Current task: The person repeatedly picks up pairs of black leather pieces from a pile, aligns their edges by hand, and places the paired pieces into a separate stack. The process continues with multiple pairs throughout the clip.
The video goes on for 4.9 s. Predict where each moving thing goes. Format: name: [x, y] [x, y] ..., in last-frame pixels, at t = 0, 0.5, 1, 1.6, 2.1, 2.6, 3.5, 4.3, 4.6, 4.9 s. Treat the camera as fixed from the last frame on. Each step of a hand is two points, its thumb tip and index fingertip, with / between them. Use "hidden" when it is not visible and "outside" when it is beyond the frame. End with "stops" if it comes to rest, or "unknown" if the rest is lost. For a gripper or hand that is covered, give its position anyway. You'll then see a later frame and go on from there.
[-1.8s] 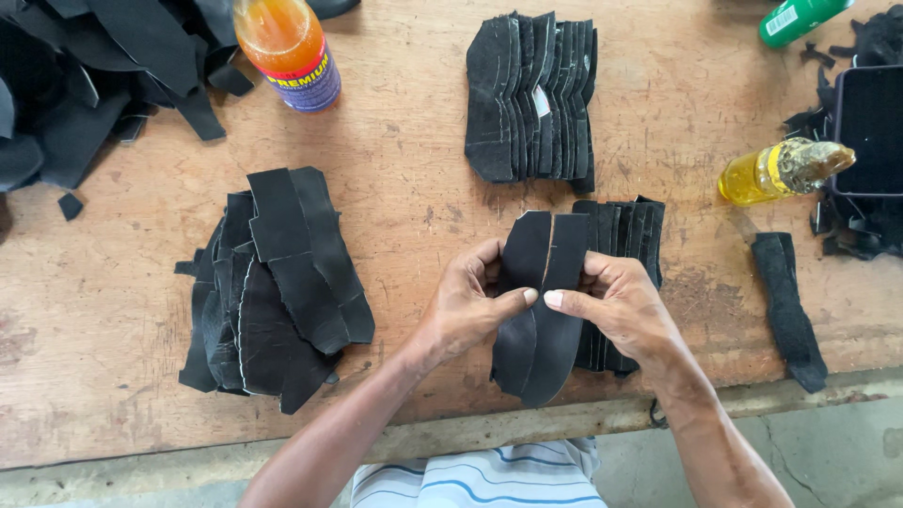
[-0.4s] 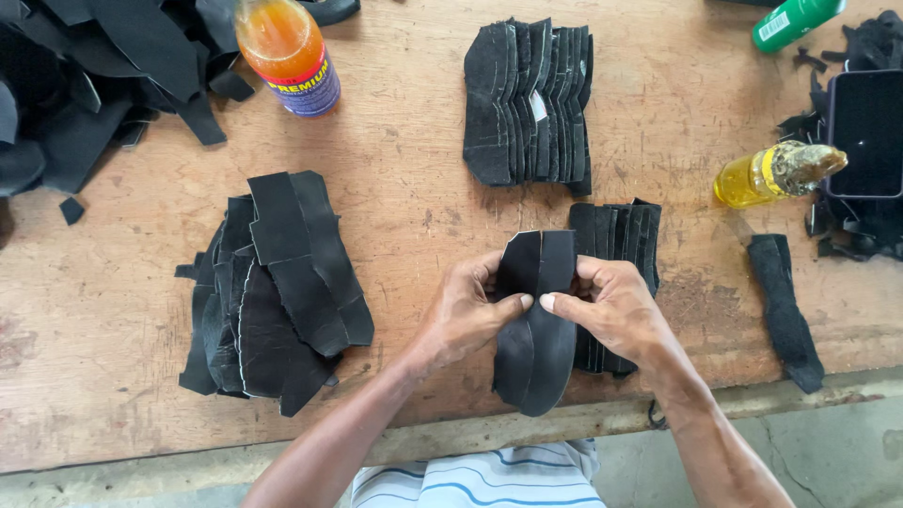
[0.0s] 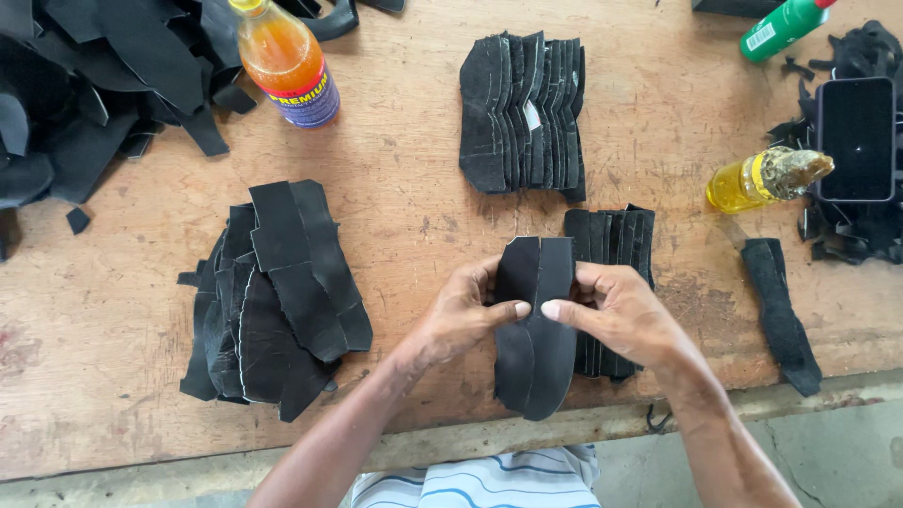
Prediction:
left hand: [528, 309]/[538, 267] [526, 298]/[532, 269] [528, 293]/[530, 270] [526, 298]/[531, 272] [532, 295]/[536, 261] [533, 289]/[535, 257] [531, 295]/[534, 264] [534, 297]/[532, 261] [528, 280]/[527, 253] [525, 277]/[526, 252]
right hand: [550, 310]/[540, 294] [548, 300]/[540, 272] [549, 296]/[547, 268] [545, 300]/[542, 273] [555, 286]/[550, 278] [557, 279]/[555, 259] [553, 282]/[554, 263] [557, 282]/[553, 268] [552, 274]/[550, 254] [555, 273]/[553, 250]

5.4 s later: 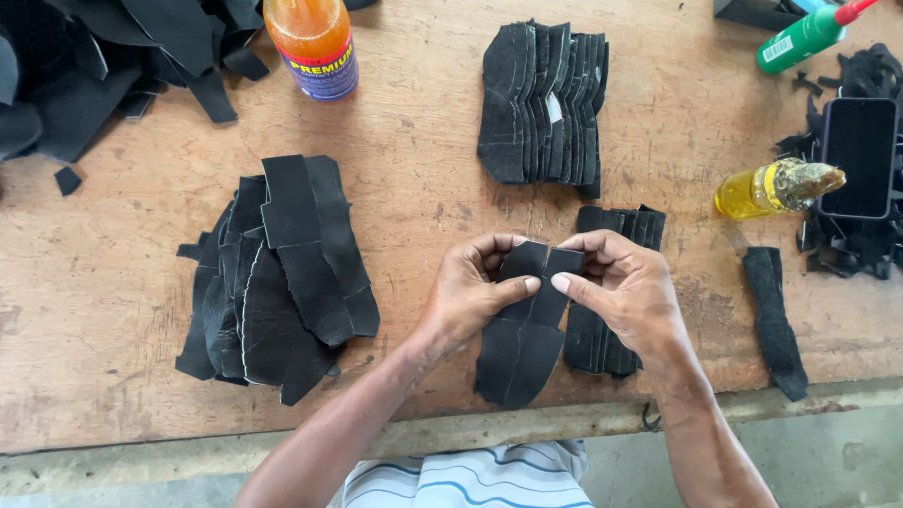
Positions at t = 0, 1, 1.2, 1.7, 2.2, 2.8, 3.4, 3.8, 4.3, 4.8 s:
left hand: [537, 285]/[535, 248] [532, 274]/[537, 265] [531, 273]/[539, 265] [532, 272]/[537, 267] [531, 272]/[537, 266] [531, 270]/[540, 262] [527, 274]/[539, 267] [524, 274]/[529, 258] [530, 274]/[537, 247] [529, 274]/[535, 260]
right hand: [560, 281]/[563, 252] [556, 273]/[556, 253] [554, 275]/[554, 256] [555, 274]/[558, 255] [554, 273]/[555, 257] [557, 274]/[554, 261] [549, 277]/[546, 264] [544, 276]/[543, 269] [561, 275]/[559, 258] [547, 275]/[550, 252]

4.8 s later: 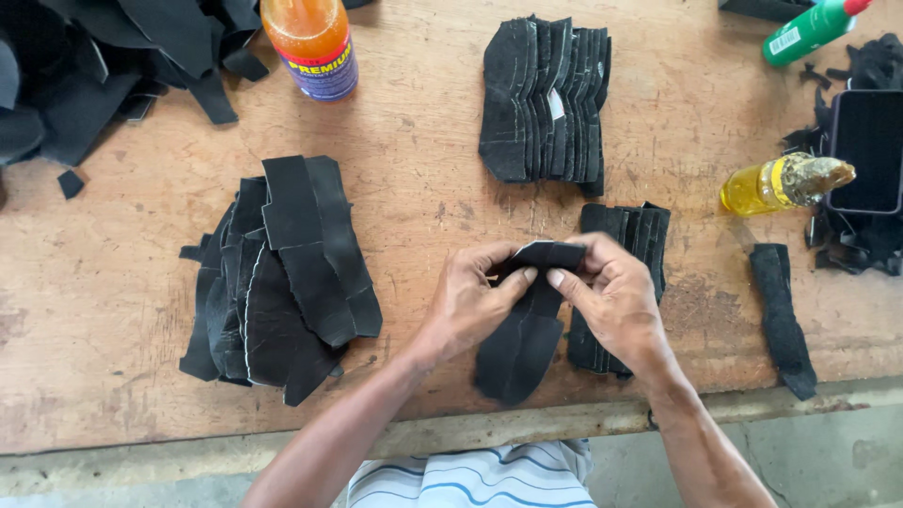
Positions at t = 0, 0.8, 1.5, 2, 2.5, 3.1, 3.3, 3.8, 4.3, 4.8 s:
joined black leather panel: [525, 319] [533, 294] [522, 279] [504, 249] [494, 248] [479, 226] [415, 223] [377, 228] [349, 274] [330, 265]
left hand: [532, 272]/[538, 258] [512, 249]/[521, 232] [507, 237]/[517, 222] [467, 206]/[478, 198] [451, 191]/[475, 177] [463, 221]/[436, 161] [397, 238]/[362, 165] [331, 254]/[301, 215] [305, 287]/[292, 236] [437, 309]/[433, 261]
right hand: [551, 273]/[553, 250] [583, 250]/[579, 240] [537, 273]/[535, 257] [530, 317]/[528, 275] [537, 295]/[516, 278] [509, 273]/[504, 244] [464, 272]/[454, 242] [436, 261]/[430, 232] [412, 318]/[415, 262] [442, 309]/[440, 265]

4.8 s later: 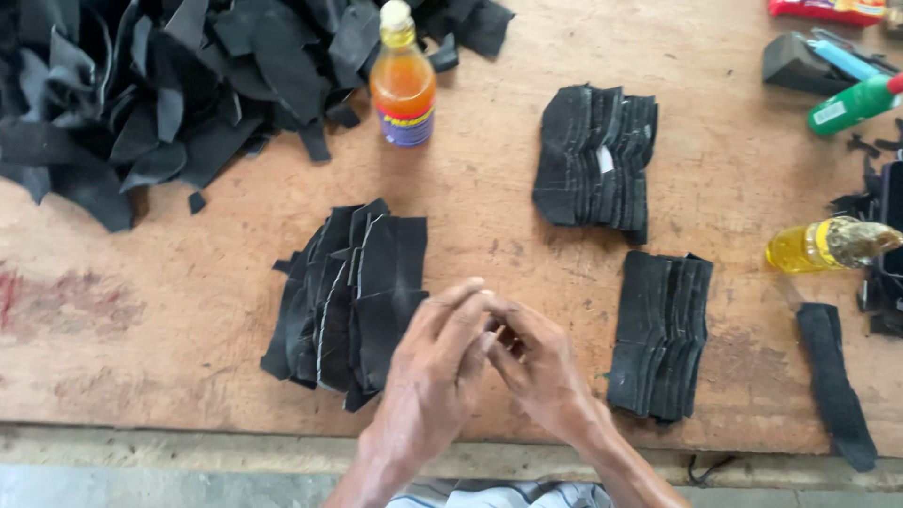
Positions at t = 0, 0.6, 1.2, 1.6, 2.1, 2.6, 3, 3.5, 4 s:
wide black leather piece: hidden [579, 153] [553, 150] [605, 336] [576, 350] [619, 362] stops
stack of wide black leather pieces: [595, 158] [599, 156] [591, 164] [593, 173] [601, 180] stops
stack of narrow black leather strips: [660, 334] [660, 334] [660, 334] [660, 334] [660, 334] [660, 334] [660, 334] [667, 351] [666, 348]
left hand: [483, 340]/[483, 295] [541, 219]/[545, 203] [459, 156]/[443, 151] [536, 266]/[550, 247] [532, 312]/[553, 297] [610, 302]/[632, 245] [598, 312]/[614, 299] [612, 306]/[621, 294] [629, 298]/[628, 275]
right hand: [484, 342]/[485, 301] [578, 233]/[585, 191] [568, 239]/[570, 200] [600, 232]/[592, 202] [615, 329]/[632, 287] [630, 319]/[638, 287] [633, 318]/[639, 287] [644, 316]/[646, 287] [642, 316]/[666, 271]

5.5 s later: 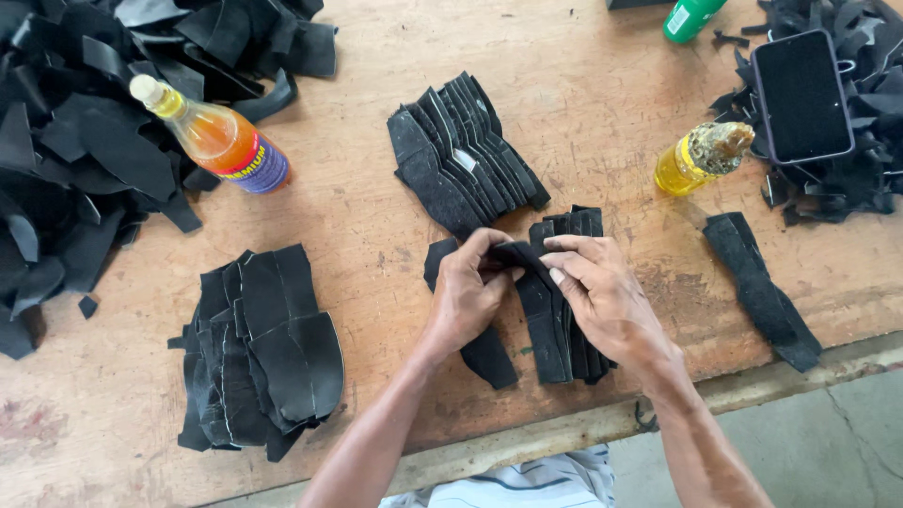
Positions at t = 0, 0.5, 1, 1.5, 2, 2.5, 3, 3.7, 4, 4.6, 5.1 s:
wide black leather piece: [477, 343] [477, 343] [477, 343] [477, 343] [477, 343] [477, 343] [477, 343] [477, 343] [477, 343] [448, 322] [466, 318]
narrow black leather strip: hidden hidden hidden hidden hidden [586, 317] [606, 303] [626, 334] [605, 325] [579, 309] [548, 309]
stack of narrow black leather strips: [562, 303] [562, 304] [566, 296] [561, 303] [556, 312] [548, 320] [559, 322] [573, 311] [561, 276] stops
left hand: [513, 273]/[515, 246] [514, 286]/[518, 267] [515, 280]/[508, 236] [531, 281]/[548, 214] [543, 284]/[559, 221] [573, 264]/[554, 235] [575, 260]/[576, 244] [581, 242]/[577, 200] [465, 288]/[424, 255] [464, 293]/[472, 276] [491, 312]/[491, 277]
right hand: [555, 275]/[547, 261] [549, 279]/[545, 265] [599, 259]/[617, 224] [591, 268]/[588, 234] [584, 281]/[580, 220] [577, 282]/[590, 242] [606, 279]/[606, 248] [641, 343]/[645, 293] [614, 324]/[617, 290] [571, 310]/[572, 279] [545, 312]/[544, 291]

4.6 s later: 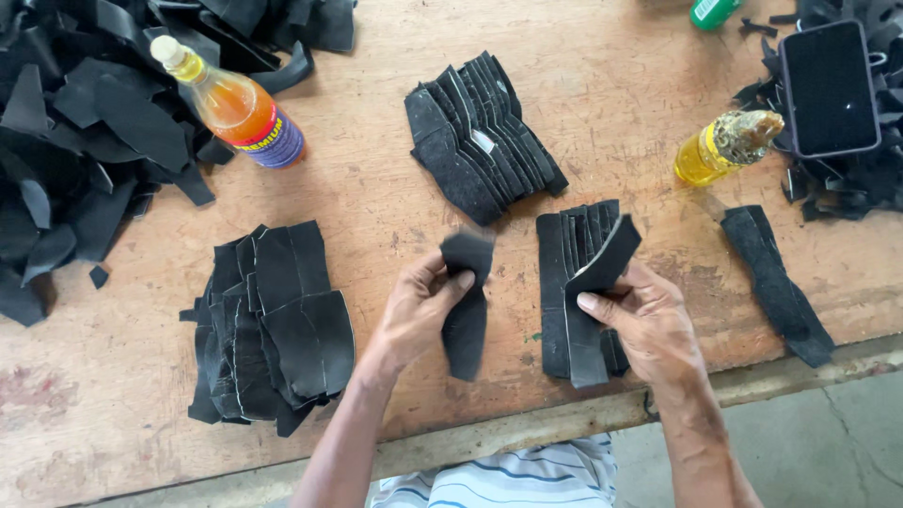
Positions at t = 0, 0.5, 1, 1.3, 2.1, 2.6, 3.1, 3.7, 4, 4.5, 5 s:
wide black leather piece: [466, 302] [484, 299] [486, 311] [486, 312] [486, 310] [490, 312] [489, 316] [493, 303] [492, 307] [492, 310] [489, 325]
narrow black leather strip: [590, 298] [559, 297] [553, 309] [552, 311] [553, 312] [557, 322] [559, 329] [563, 316] [564, 320] stops
left hand: [475, 277]/[483, 261] [501, 297]/[502, 263] [508, 308]/[510, 267] [512, 309]/[513, 267] [513, 312]/[514, 272] [517, 318]/[517, 271] [519, 321]/[518, 285] [525, 324]/[529, 277] [526, 325]/[532, 278] [515, 327]/[519, 297] [523, 320]/[524, 284]
right hand: [582, 298]/[584, 268] [555, 299]/[556, 278] [550, 307]/[551, 284] [549, 307]/[548, 286] [550, 311]/[549, 287] [548, 320]/[538, 284] [547, 328]/[539, 306] [551, 318]/[538, 292] [556, 321]/[542, 301] [543, 326]/[538, 307] [545, 325]/[537, 302]

